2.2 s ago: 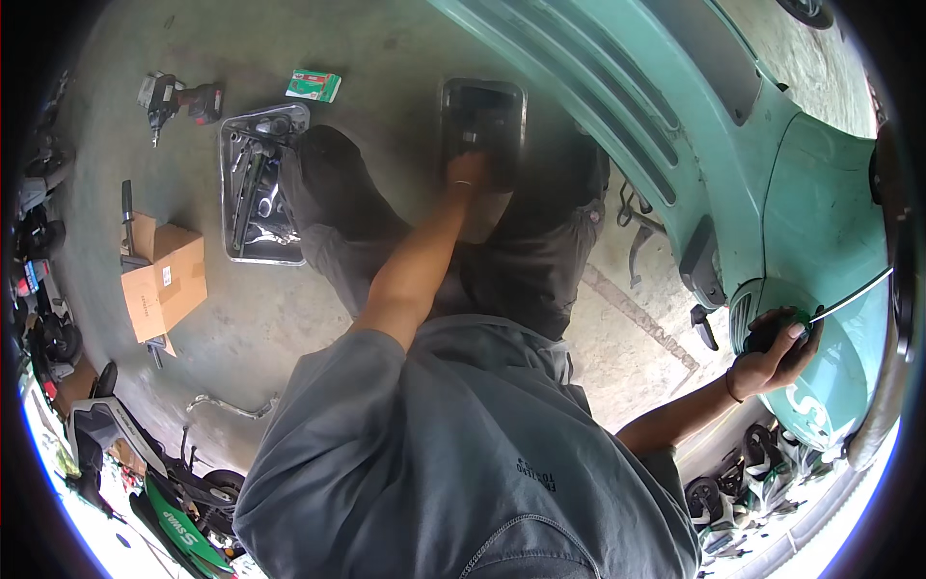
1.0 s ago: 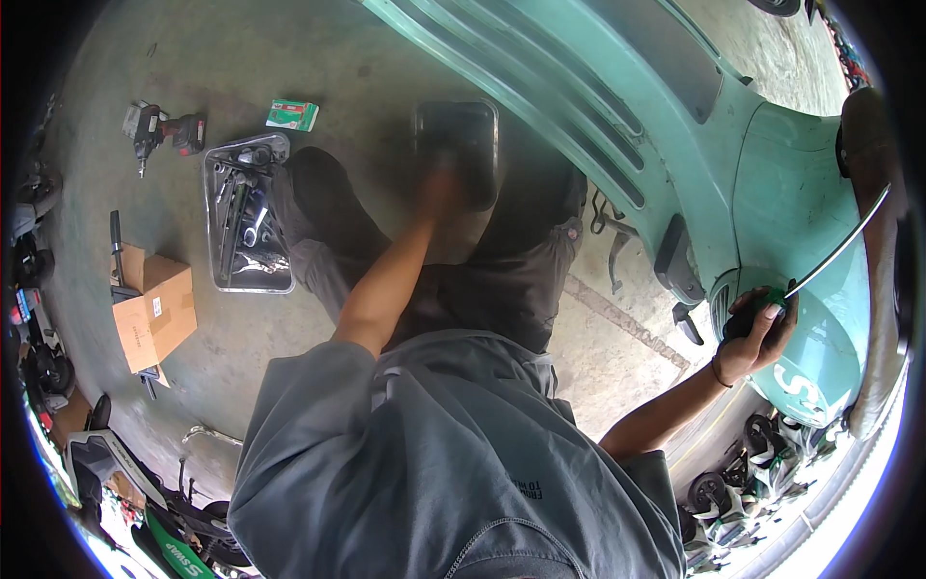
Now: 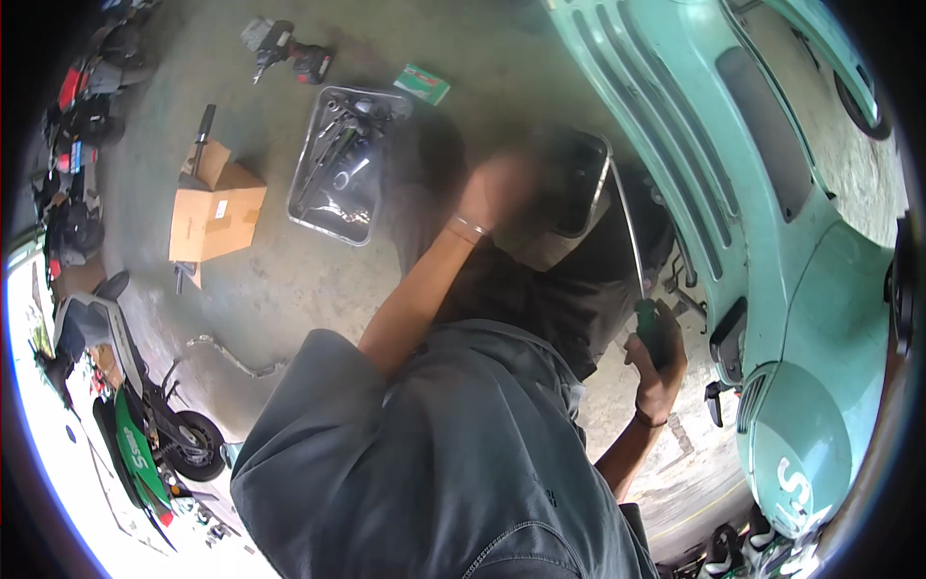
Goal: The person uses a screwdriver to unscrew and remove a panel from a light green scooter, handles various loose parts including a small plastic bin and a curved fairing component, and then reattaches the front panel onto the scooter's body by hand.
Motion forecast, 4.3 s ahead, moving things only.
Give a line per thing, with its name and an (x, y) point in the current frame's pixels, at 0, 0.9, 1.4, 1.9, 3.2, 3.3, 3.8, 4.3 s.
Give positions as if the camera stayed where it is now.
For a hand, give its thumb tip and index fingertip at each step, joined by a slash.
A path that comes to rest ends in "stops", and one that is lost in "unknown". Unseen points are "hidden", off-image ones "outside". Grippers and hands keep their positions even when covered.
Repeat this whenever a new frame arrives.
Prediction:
green-handled screwdriver: (645, 307) (602, 296) (596, 293) (597, 291) (846, 254) hidden hidden hidden
left hand: (513, 168)/(521, 165) (503, 148)/(517, 146) (495, 145)/(506, 146) (499, 145)/(506, 145) unknown
right hand: (633, 341)/(657, 304) (599, 331)/(615, 292) (590, 328)/(608, 292) (592, 328)/(613, 290) (832, 319)/(846, 285) (882, 328)/(895, 301) unknown

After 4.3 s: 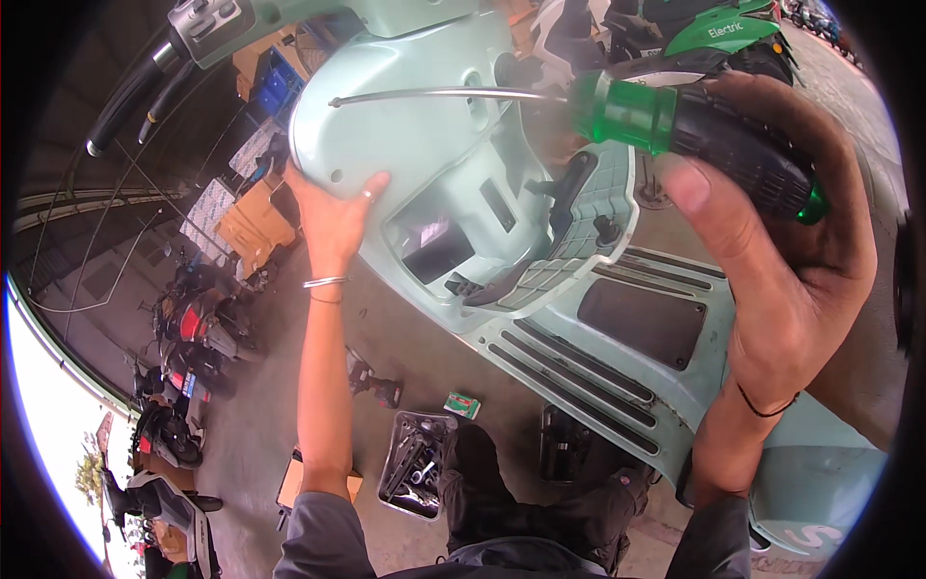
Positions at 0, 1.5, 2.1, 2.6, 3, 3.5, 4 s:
green-handled screwdriver: (615, 110) (497, 259) (465, 252) (458, 250) (449, 253) stops
right hand: (685, 171)/(728, 85) (505, 291)/(512, 260) (476, 279)/(483, 250) (477, 281)/(482, 254) (464, 281)/(469, 254) (452, 280)/(469, 239) (463, 256)/(481, 203)

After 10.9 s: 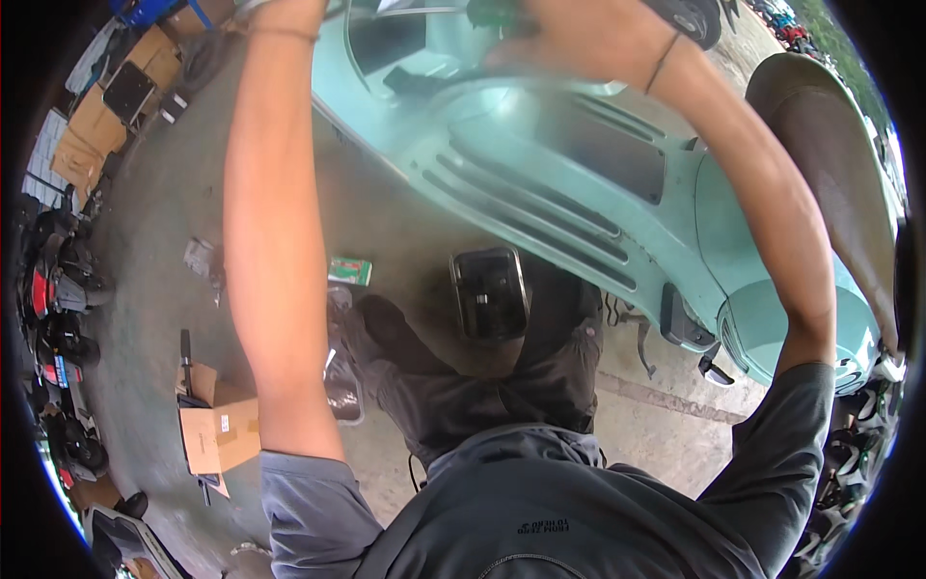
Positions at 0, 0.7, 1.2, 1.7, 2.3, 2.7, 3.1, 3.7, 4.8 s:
green-handled screwdriver: (492, 14) (567, 61) (476, 308) (494, 339) (487, 353) (472, 342) hidden hidden hidden
small dark plastic cover: hidden hidden hidden hidden hidden hidden (460, 279) (500, 293) outside
right hand: (506, 40)/outside (558, 111)/(576, 68) (487, 347)/(494, 325) (486, 344)/(490, 328) (478, 359)/(480, 344) (471, 357)/(473, 343) (520, 273)/(511, 271) (499, 294)/(497, 268) (497, 10)/outside

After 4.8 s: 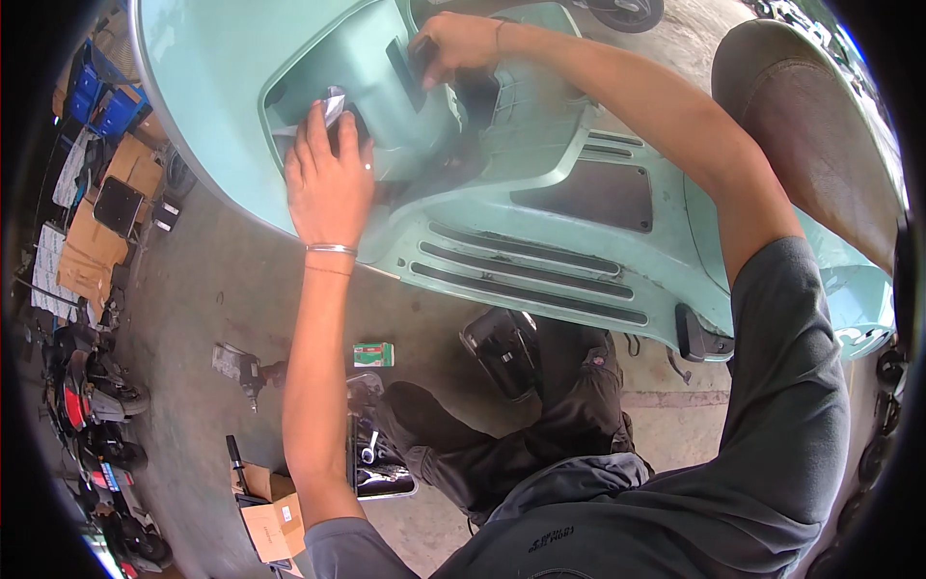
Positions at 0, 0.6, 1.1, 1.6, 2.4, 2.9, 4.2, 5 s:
left hand: (364, 143)/(346, 114) (363, 146)/(346, 118) (372, 146)/(349, 120) (375, 146)/(348, 123) (376, 145)/(348, 121) (378, 143)/(351, 121) (374, 139)/(350, 119) (392, 136)/(364, 114)
right hand: (429, 84)/(414, 66) (423, 85)/(419, 54) (427, 83)/(402, 47) (429, 72)/(411, 27) (418, 88)/(419, 29) (422, 95)/(423, 29) (458, 69)/(466, 26) (431, 85)/(463, 54)

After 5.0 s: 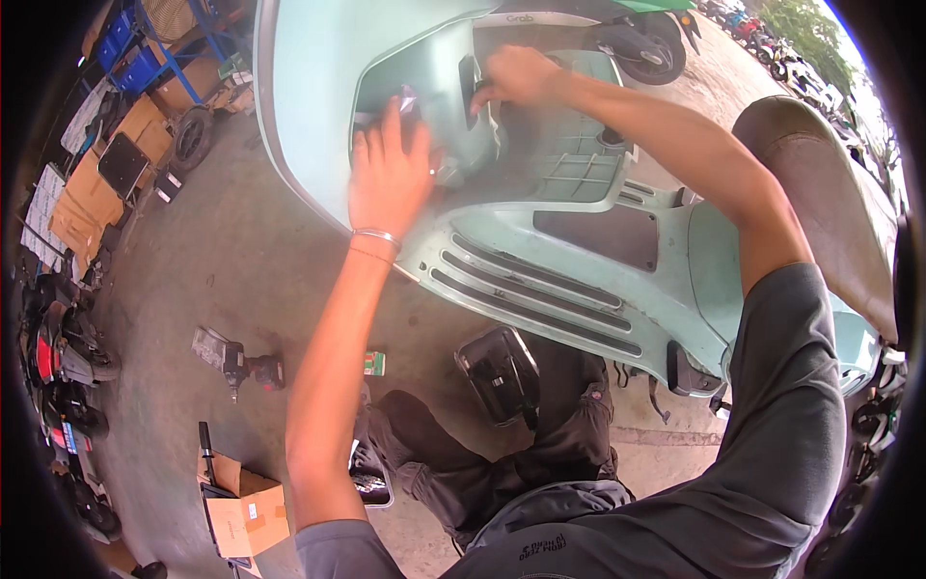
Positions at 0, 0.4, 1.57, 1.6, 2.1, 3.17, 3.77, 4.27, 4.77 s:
left hand: (436, 143)/(416, 116) (433, 147)/(408, 121) (422, 149)/(398, 125) (420, 150)/(396, 126) (431, 151)/(403, 130) (440, 144)/(408, 127) unknown
right hand: (476, 101)/(508, 78) (490, 73)/(509, 61) (449, 48)/(454, 75) (449, 45)/(454, 75) (464, 51)/(460, 79) (481, 68)/(480, 74) (683, 275)/(677, 258) (581, 346)/(598, 298) (578, 344)/(594, 300)

